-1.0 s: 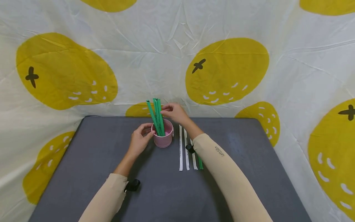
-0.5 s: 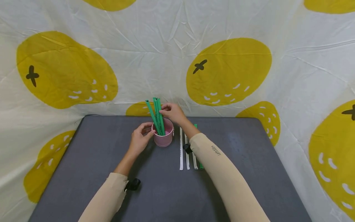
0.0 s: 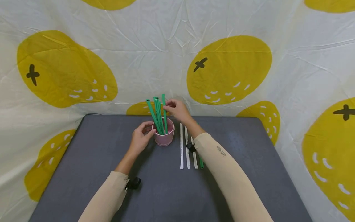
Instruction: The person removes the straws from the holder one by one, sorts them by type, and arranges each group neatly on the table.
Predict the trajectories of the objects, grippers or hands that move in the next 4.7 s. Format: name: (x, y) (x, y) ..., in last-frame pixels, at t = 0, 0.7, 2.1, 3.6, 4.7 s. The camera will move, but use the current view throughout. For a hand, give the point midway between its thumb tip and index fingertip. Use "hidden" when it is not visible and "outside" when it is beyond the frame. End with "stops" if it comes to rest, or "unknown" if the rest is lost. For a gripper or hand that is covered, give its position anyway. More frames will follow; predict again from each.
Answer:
green wrapped straw: (165, 114) (185, 99) (206, 141) (206, 146) (203, 130)
right hand: (167, 106) (193, 86) (210, 127) (208, 133) (195, 118)

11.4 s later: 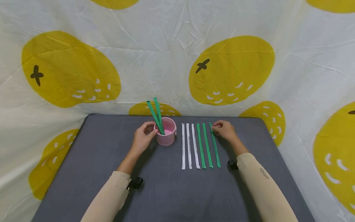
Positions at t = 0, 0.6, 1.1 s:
right hand: (216, 127) (193, 117) (170, 111)

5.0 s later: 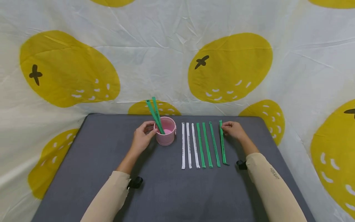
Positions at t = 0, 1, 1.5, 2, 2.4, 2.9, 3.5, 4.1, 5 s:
green wrapped straw with bent tip: (223, 143) (223, 145) (224, 144) (223, 144) (223, 143) (223, 143) (218, 135) stops
right hand: (226, 126) (224, 129) (224, 129) (224, 130) (224, 129) (224, 127) (206, 118) (171, 108) (157, 106)

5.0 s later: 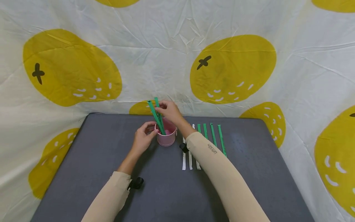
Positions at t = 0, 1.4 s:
green wrapped straw: (160, 115) (204, 102)
right hand: (158, 107) (213, 85)

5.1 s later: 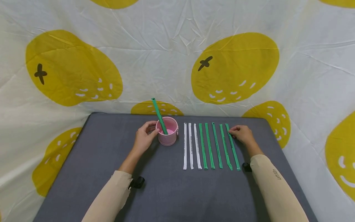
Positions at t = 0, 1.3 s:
green wrapped straw: (233, 147) (228, 128)
right hand: (234, 132) (198, 116)

